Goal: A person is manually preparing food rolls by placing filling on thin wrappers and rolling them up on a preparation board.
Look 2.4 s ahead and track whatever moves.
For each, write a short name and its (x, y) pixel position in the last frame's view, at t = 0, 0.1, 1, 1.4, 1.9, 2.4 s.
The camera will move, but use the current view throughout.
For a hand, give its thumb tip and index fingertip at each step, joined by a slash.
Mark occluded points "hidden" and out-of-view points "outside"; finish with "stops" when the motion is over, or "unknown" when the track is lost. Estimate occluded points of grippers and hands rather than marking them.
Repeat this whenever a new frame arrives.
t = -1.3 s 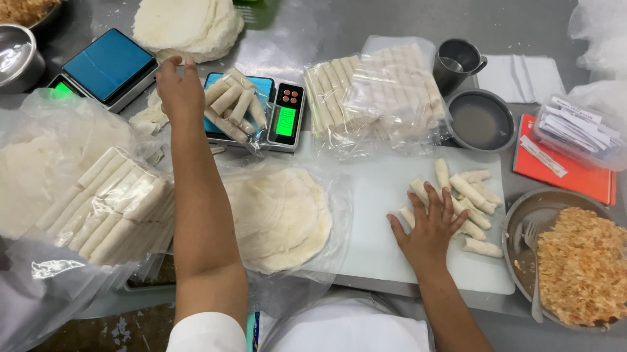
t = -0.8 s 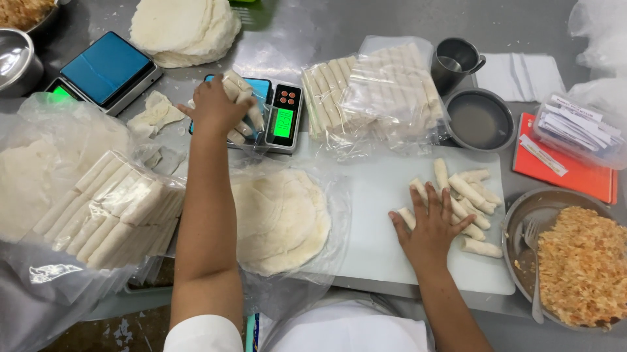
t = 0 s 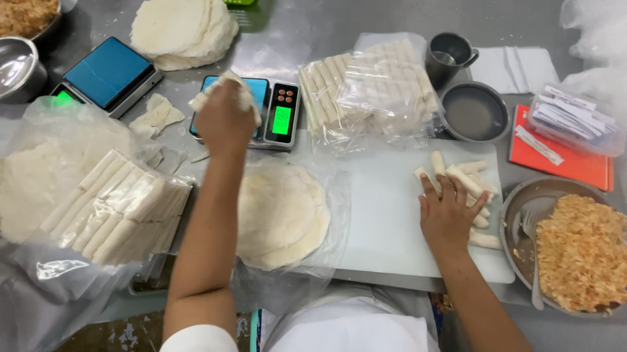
clear plastic bag of spring rolls: (238, 103) (246, 111) (372, 192) stops
bunch of three spring rolls: (220, 94) (226, 87) (399, 258) (375, 242) (376, 241) (367, 233)
left hand: (240, 111)/(237, 92) (224, 95)/(224, 74) (407, 282)/(411, 242) (369, 227)/(387, 221) (359, 223)/(378, 211) (376, 237)/(373, 213)
right hand: (422, 196)/(424, 179) (422, 196)/(423, 179) (413, 203)/(434, 179) (380, 249)/(391, 231) (389, 248)/(398, 224) (386, 243)/(385, 228)

